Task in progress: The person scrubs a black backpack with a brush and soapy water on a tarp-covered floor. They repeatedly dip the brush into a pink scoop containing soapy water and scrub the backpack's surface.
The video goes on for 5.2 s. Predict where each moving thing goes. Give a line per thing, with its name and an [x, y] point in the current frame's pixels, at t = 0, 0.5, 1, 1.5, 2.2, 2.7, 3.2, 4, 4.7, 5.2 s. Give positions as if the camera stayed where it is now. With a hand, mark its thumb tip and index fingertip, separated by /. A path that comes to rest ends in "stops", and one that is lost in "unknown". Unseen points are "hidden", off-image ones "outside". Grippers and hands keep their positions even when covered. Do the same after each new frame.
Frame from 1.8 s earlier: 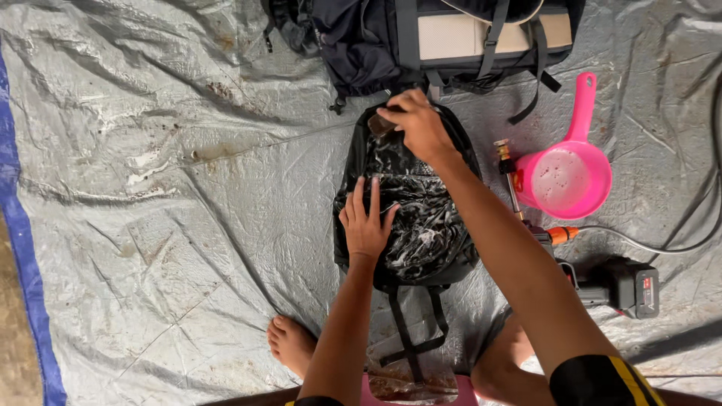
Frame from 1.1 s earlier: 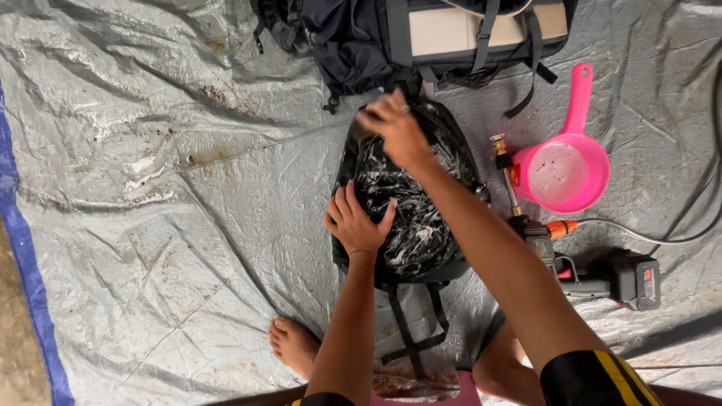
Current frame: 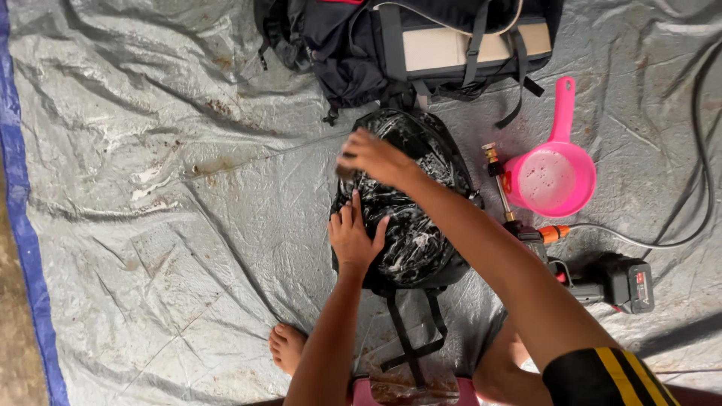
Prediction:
small dark scrub brush: [347, 166] [361, 147] [355, 142] [361, 125] [337, 190] [340, 178] [351, 178] [416, 119] [367, 119] [409, 116]
left hand: [391, 223]/[358, 200] [380, 226]/[362, 204] [382, 224]/[368, 200] [381, 225]/[368, 201] [380, 224]/[365, 208] [378, 223]/[363, 207] [377, 222]/[361, 202] [379, 224]/[352, 196] [411, 184]/[377, 141] [400, 179]/[377, 146]
right hand: [344, 167]/[333, 169] [369, 162]/[338, 168] [359, 149]/[339, 146] [358, 130]/[344, 120] [337, 209]/[322, 199] [338, 191]/[325, 178] [353, 192]/[333, 180] [405, 130]/[391, 110] [356, 135]/[337, 115] [403, 128]/[389, 103]

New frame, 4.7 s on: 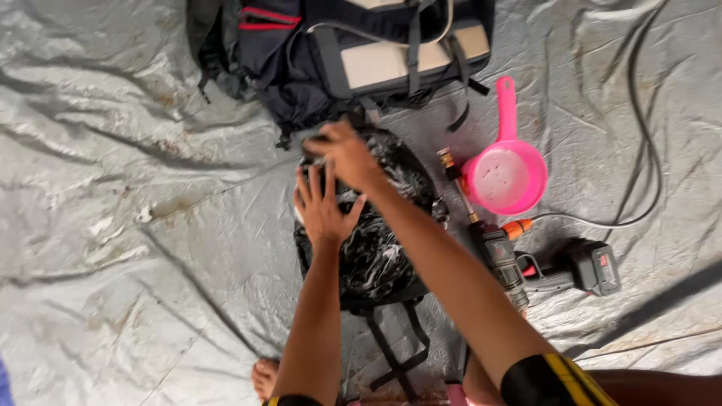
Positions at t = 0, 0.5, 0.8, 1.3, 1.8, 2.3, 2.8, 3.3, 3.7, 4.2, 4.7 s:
small dark scrub brush: [317, 143] [359, 134] [335, 139] [329, 146] [367, 142] [399, 174] [406, 175] [423, 152] [416, 179] [390, 151] [384, 148]
left hand: [372, 201]/[331, 163] [361, 197]/[333, 168] [359, 197]/[334, 170] [356, 199]/[332, 170] [357, 196]/[333, 170] [348, 195]/[341, 167] [388, 160]/[398, 150] [392, 186]/[373, 167] [397, 192]/[371, 157] [395, 189]/[369, 154] [404, 200]/[373, 161]
right hand: [309, 160]/[285, 144] [355, 147]/[336, 125] [322, 153]/[328, 123] [329, 165]/[304, 145] [366, 149]/[346, 135] [408, 189]/[392, 168] [399, 187]/[404, 166] [430, 163]/[439, 147] [404, 189]/[393, 170] [379, 164]/[375, 144] [373, 163]/[370, 141]

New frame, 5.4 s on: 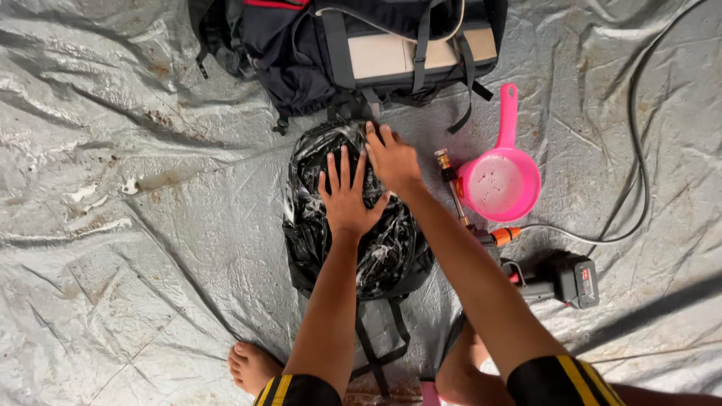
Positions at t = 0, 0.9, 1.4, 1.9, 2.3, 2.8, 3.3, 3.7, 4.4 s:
small dark scrub brush: [375, 133] [412, 179] [410, 171] [389, 126] [405, 163] [417, 184] [397, 158] [382, 135] [387, 151]
right hand: [364, 147]/[364, 123] [403, 193]/[405, 172] [400, 186]/[402, 165] [376, 136]/[381, 112] [394, 177]/[399, 155] [406, 200]/[410, 178] [384, 171]/[390, 150] [367, 144]/[371, 126] [381, 155]/[385, 129]

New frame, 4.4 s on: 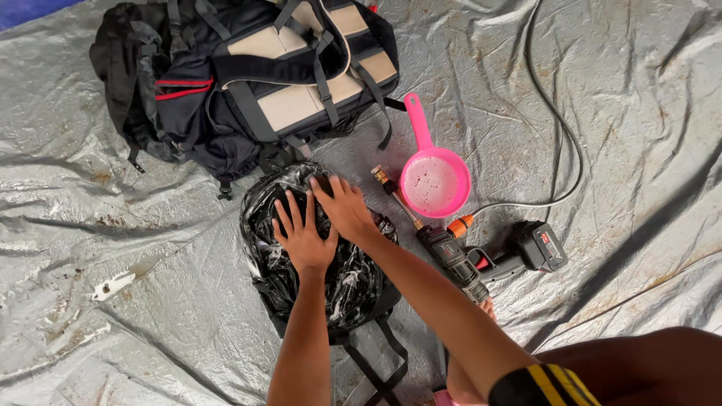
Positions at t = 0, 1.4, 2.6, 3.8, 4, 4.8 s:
small dark scrub brush: [323, 186] [356, 202] [354, 195] [327, 181] [337, 189] [357, 200]
right hand: [319, 192]/[313, 169] [352, 221]/[341, 197] [347, 217]/[344, 192] [317, 193]/[313, 175] [335, 202]/[325, 186] [351, 210]/[350, 193]

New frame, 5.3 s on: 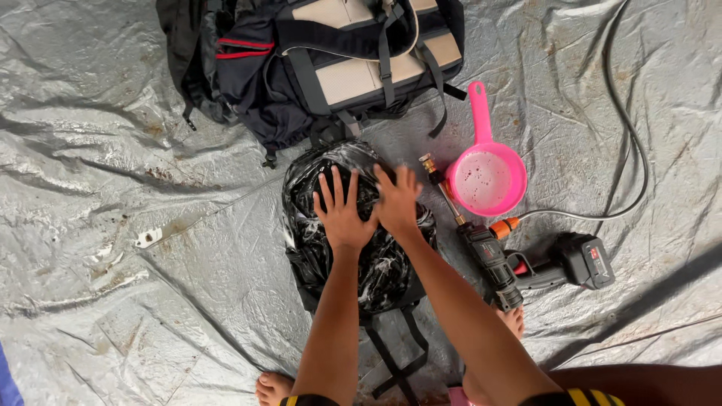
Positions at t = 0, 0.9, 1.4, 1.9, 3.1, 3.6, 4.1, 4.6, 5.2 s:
small black soapy backpack: [357, 229] [314, 231] [309, 237] [286, 235] [255, 257] [259, 255] stops
small dark scrub brush: [386, 175] [360, 220] [346, 179] [342, 210] [351, 204] [361, 226] [366, 235] [365, 222] [404, 187]
left hand: [384, 203]/[358, 170] [352, 233]/[367, 191] [373, 251]/[327, 197] [345, 258]/[327, 206] [349, 248]/[339, 220] [355, 247]/[353, 222] [354, 245]/[349, 221] [352, 229]/[345, 204] [357, 234]/[345, 201]
right hand: [386, 183]/[379, 165] [351, 228]/[354, 211] [358, 189]/[329, 173] [333, 225]/[329, 204] [349, 224]/[349, 197] [357, 240]/[353, 217] [361, 254]/[356, 228] [361, 239]/[355, 214] [398, 204]/[401, 180]

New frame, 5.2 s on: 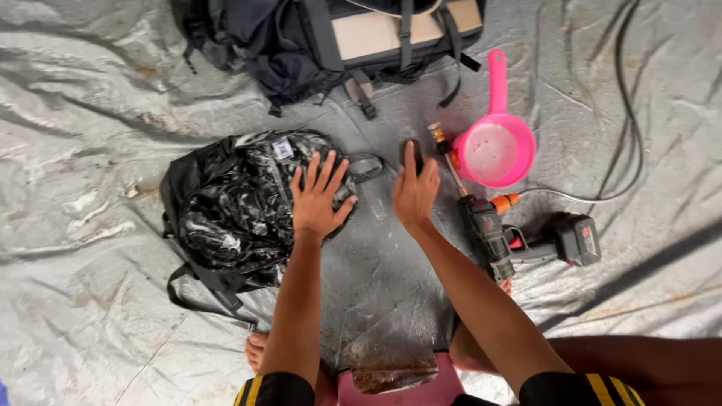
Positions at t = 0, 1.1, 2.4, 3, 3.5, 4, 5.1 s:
small black soapy backpack: [255, 209] [274, 198] [261, 210] stops
small dark scrub brush: [412, 156] [479, 140] [365, 158] [371, 186] [375, 185] [380, 150] [359, 156]
right hand: [404, 173]/[410, 148] [471, 163]/[477, 150] [364, 174]/[354, 147] [368, 203]/[360, 179] [375, 201]/[364, 179] [377, 166]/[368, 142] [356, 170]/[346, 146]

